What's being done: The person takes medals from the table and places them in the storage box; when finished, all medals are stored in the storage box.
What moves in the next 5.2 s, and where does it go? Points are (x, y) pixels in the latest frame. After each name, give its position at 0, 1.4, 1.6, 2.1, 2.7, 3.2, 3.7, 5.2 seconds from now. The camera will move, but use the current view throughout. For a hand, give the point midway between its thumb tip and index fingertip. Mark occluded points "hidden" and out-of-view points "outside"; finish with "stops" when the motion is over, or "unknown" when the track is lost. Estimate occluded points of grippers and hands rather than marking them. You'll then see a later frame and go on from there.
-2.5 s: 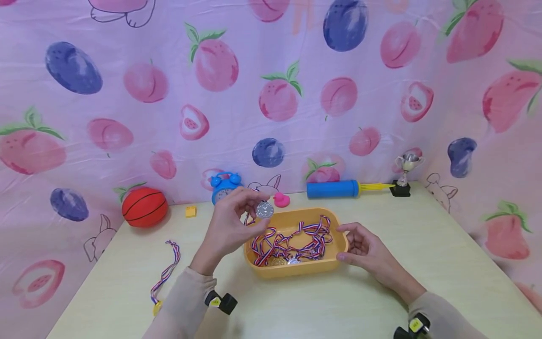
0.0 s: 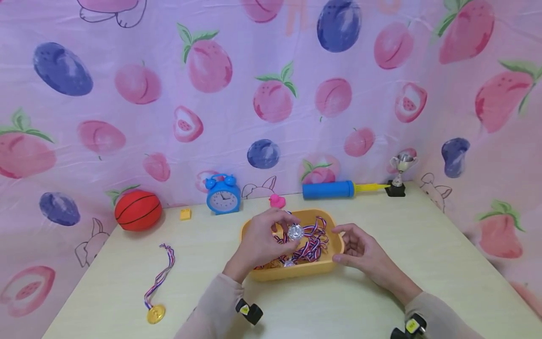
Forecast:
silver medal with striped ribbon: (295, 233) (296, 254) stops
left hand: (297, 227) (296, 232) (291, 227) (270, 214) (230, 224) (199, 246) (184, 265) (173, 299)

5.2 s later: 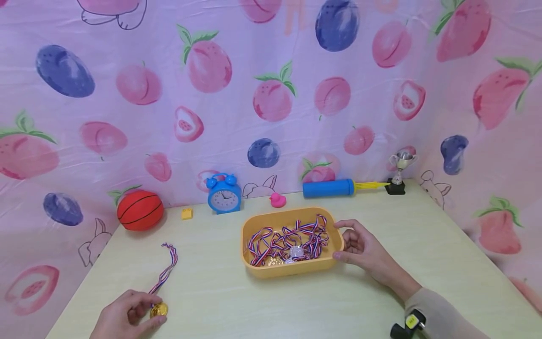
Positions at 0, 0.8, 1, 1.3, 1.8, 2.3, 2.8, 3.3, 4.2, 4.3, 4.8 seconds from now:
gold medal with striped ribbon: (159, 311) (159, 306) (160, 301) (164, 293) (182, 273) (208, 256) (229, 240) (246, 225) (267, 203) (268, 201) (274, 211)
left hand: (175, 298) (176, 295) (177, 291) (179, 284) (194, 264) (217, 249) (237, 235) (253, 221) (272, 202) (273, 199) (279, 209)

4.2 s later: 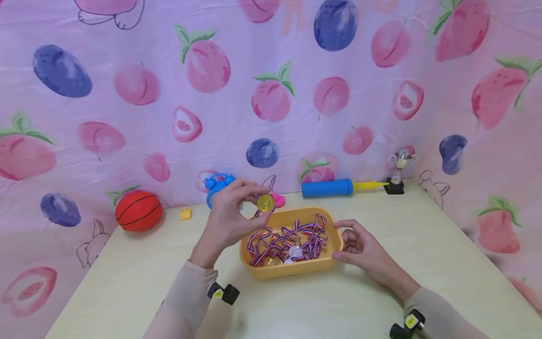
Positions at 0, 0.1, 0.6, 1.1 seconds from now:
gold medal with striped ribbon: (266, 203) (267, 201) (273, 212) (274, 235)
left hand: (271, 202) (272, 199) (278, 210) (280, 231)

